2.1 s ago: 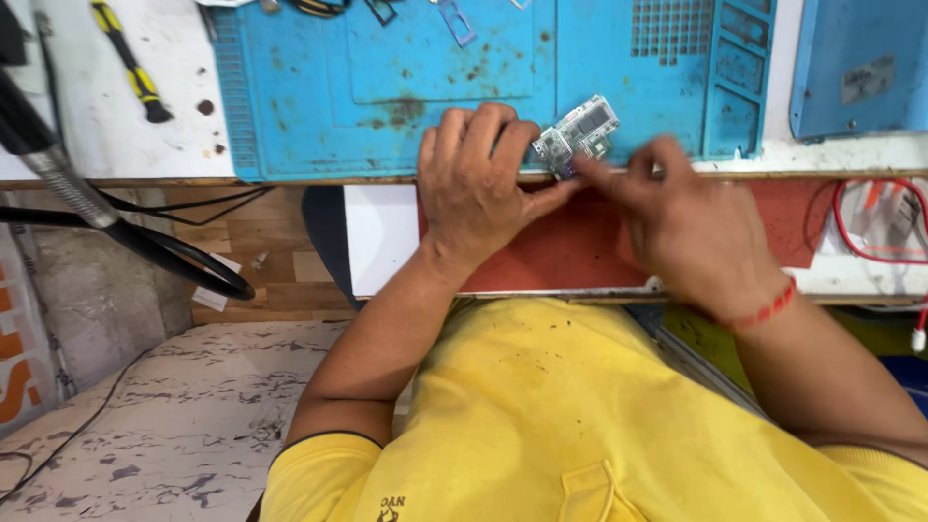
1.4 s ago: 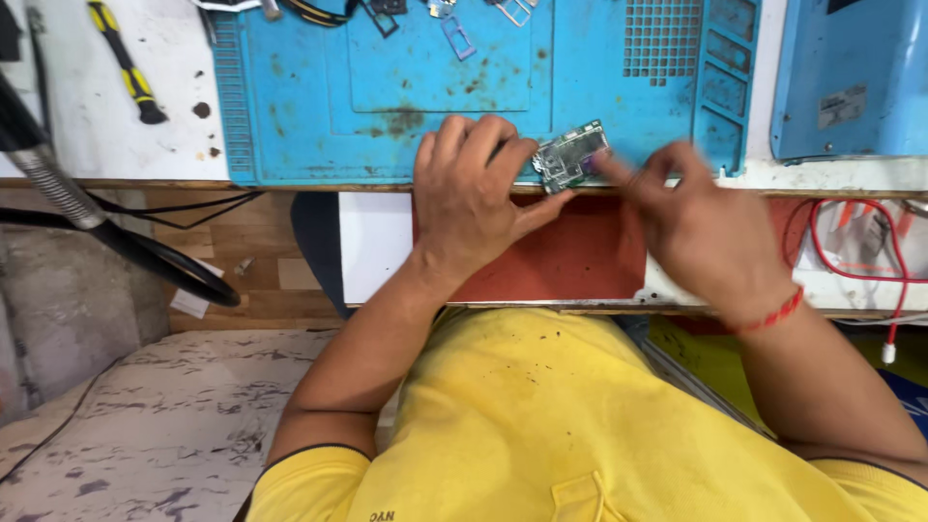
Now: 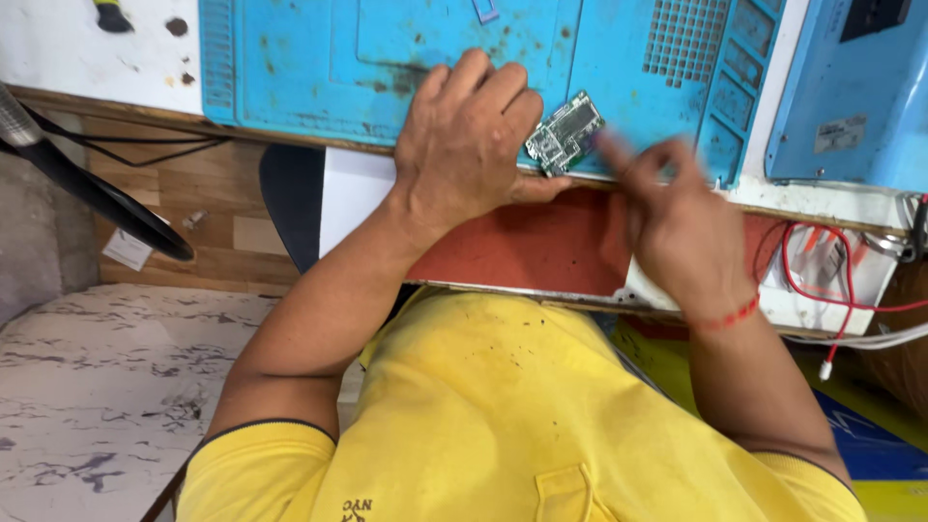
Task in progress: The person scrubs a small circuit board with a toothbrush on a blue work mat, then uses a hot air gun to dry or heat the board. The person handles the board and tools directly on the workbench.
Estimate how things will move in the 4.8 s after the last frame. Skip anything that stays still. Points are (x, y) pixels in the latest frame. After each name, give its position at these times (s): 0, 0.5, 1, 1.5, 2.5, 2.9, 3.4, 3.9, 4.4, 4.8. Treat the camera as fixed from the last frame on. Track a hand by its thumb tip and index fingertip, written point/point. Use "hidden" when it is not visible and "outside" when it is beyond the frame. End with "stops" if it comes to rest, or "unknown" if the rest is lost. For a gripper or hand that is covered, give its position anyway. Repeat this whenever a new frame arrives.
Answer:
small green circuit board: (566, 132) (564, 135) (560, 134) (557, 134) (571, 131) (565, 132) (597, 105) (597, 105) (601, 99) (607, 85)
purple toothbrush: (593, 139) (604, 126) (609, 111) (587, 126) (576, 163) (574, 166) (591, 156) (561, 200) (557, 127) (574, 92)
left hand: (556, 190)/(520, 128) (558, 190)/(520, 128) (554, 189)/(519, 127) (559, 186)/(519, 121) (565, 189)/(523, 107) (553, 182)/(528, 120) (622, 195)/(616, 149) (517, 224)/(532, 220) (504, 178)/(521, 145) (500, 198)/(531, 141)
right hand: (625, 201)/(591, 159) (633, 199)/(605, 156) (637, 181)/(602, 128) (630, 181)/(598, 131) (615, 190)/(583, 136) (623, 207)/(599, 163) (590, 214)/(607, 160) (600, 203)/(598, 159) (616, 147)/(632, 73) (613, 137)/(626, 76)

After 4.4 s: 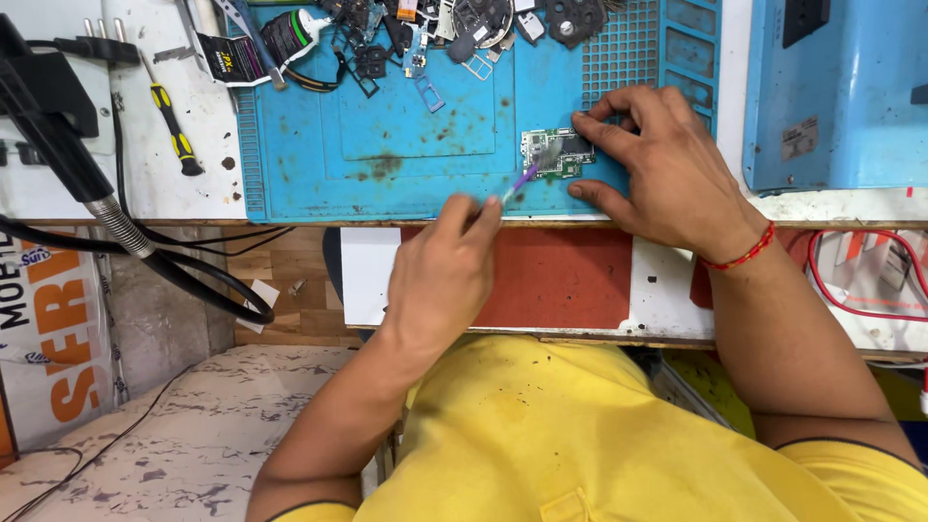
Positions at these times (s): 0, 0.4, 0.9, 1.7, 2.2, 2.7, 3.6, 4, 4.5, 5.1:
small green circuit board: (557, 152) (560, 140) (540, 161) (549, 166) (546, 163) (546, 148) (536, 159) (541, 168) (543, 167) (557, 179)
purple toothbrush: (519, 184) (530, 151) (506, 190) (509, 215) (518, 209) (514, 157) (545, 169) (724, 123) (564, 157) (558, 200)
left hand: (479, 236)/(490, 205) (481, 253)/(498, 200) (485, 253)/(487, 212) (483, 238)/(481, 225) (496, 244)/(484, 268) (495, 249)/(491, 250) (520, 219)/(534, 193) (570, 251)/(569, 227) (549, 198)/(515, 153) (545, 209)/(512, 164)
right hand: (582, 191)/(580, 125) (577, 183)/(573, 129) (586, 174)/(571, 134) (589, 161)/(572, 122) (588, 174)/(572, 139) (582, 173)/(569, 143) (580, 170)/(584, 148) (685, 165)/(686, 116) (608, 218)/(569, 164) (599, 240)/(555, 192)

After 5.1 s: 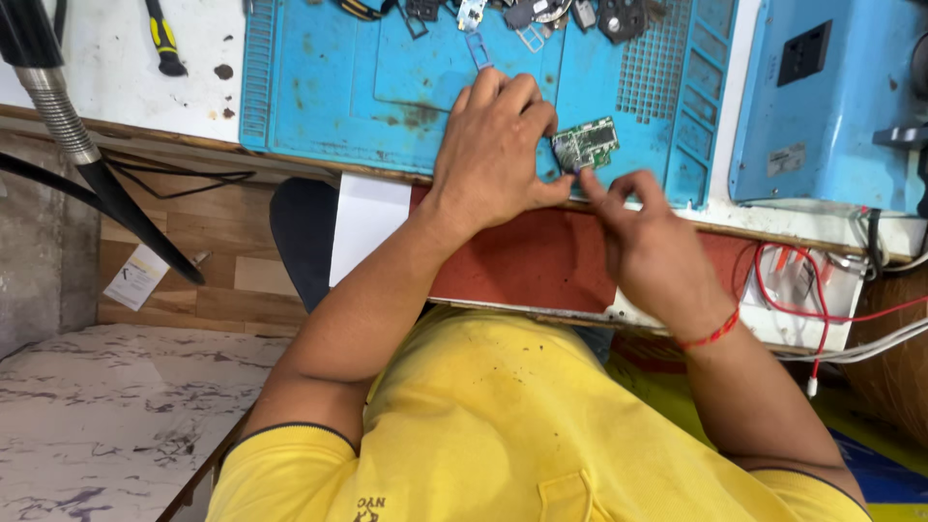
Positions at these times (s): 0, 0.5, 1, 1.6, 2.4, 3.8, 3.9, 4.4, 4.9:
small green circuit board: (584, 145) (585, 139) (578, 142) (586, 137) (577, 132) (583, 134) (574, 133) stops
purple toothbrush: (580, 167) (598, 152) (608, 136) (584, 162) (589, 143) (566, 165) (603, 124) (611, 120) (596, 132)
right hand: (612, 210)/(581, 158) (631, 211)/(604, 165) (634, 186)/(611, 138) (616, 199)/(591, 154) (608, 202)/(597, 155) (607, 207)/(577, 168) (622, 185)/(607, 140) (636, 182)/(613, 127) (615, 202)/(600, 140)

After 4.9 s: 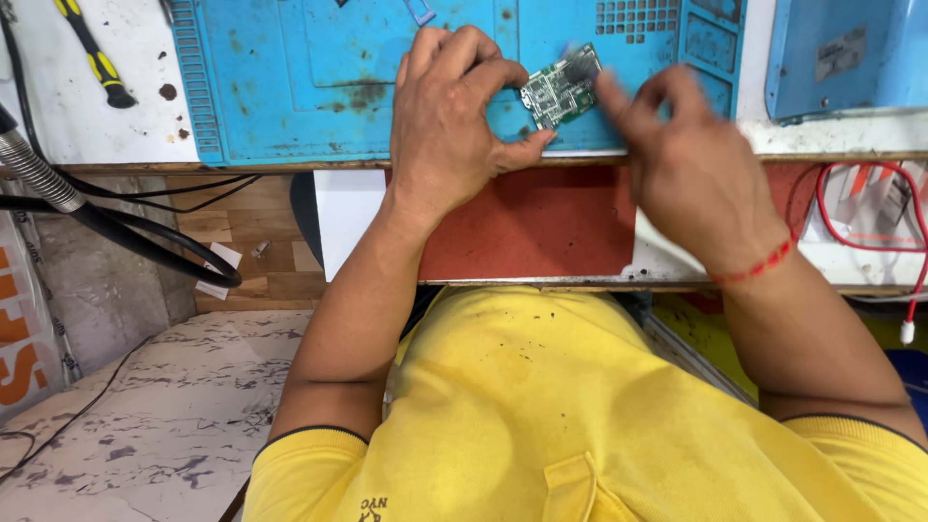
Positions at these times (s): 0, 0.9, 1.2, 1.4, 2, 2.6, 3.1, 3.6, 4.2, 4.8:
purple toothbrush: (594, 78) (602, 67) (605, 101) (588, 67) (586, 117) (592, 89) (572, 114) (560, 129) (592, 83) (565, 116)
right hand: (630, 159)/(600, 88) (632, 142)/(610, 90) (645, 173)/(611, 108) (600, 124)/(578, 67) (634, 165)/(590, 111) (643, 157)/(603, 103) (623, 167)/(581, 115) (608, 174)/(568, 129) (630, 145)/(596, 93) (611, 167)/(577, 119)

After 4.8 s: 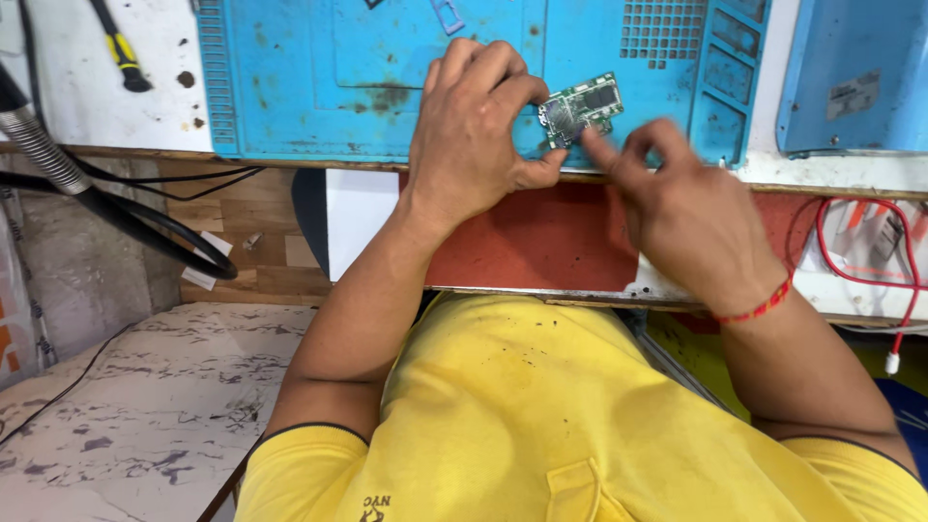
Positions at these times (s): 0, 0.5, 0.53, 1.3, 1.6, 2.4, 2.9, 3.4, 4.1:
small green circuit board: (581, 109) (583, 109) (584, 107) (576, 107) (575, 115) (580, 107) (581, 111) (577, 108) (566, 122)
purple toothbrush: (579, 130) (573, 139) (575, 138) (591, 101) (578, 131) (600, 125) (610, 115) (620, 94) (609, 150)
right hand: (621, 182)/(591, 134) (615, 182)/(581, 138) (623, 178)/(588, 129) (630, 168)/(595, 109) (626, 178)/(585, 131) (649, 178)/(615, 133) (625, 154)/(598, 101) (654, 150)/(624, 107) (665, 225)/(628, 166)

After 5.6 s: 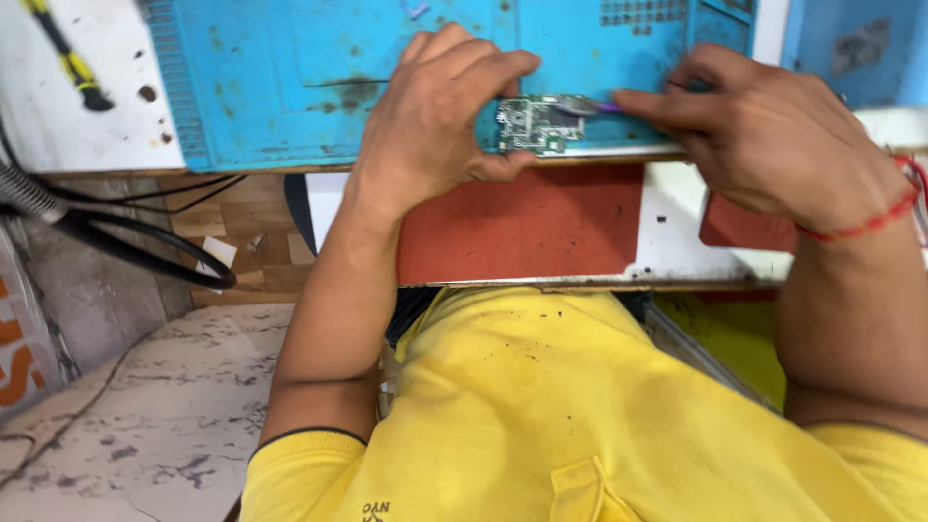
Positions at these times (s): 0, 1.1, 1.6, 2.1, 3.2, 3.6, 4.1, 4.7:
small green circuit board: (539, 125) (556, 119) (551, 110) (551, 112) (558, 115) (552, 116) stops
purple toothbrush: (606, 107) (581, 143) (581, 134) (608, 115) (571, 143) (585, 110) (570, 132) (588, 101)
left hand: (524, 162)/(536, 65) (556, 157)/(504, 101) (554, 150)/(498, 107) (554, 157)/(501, 108) (557, 154)/(503, 113) (559, 154)/(500, 107) (550, 153)/(499, 105) (551, 151)/(501, 106)
right hand: (658, 123)/(588, 89) (632, 190)/(601, 135) (610, 192)/(594, 137) (633, 176)/(608, 119) (616, 190)/(585, 139) (622, 168)/(598, 114) (613, 184)/(589, 121) (617, 165)/(592, 105)

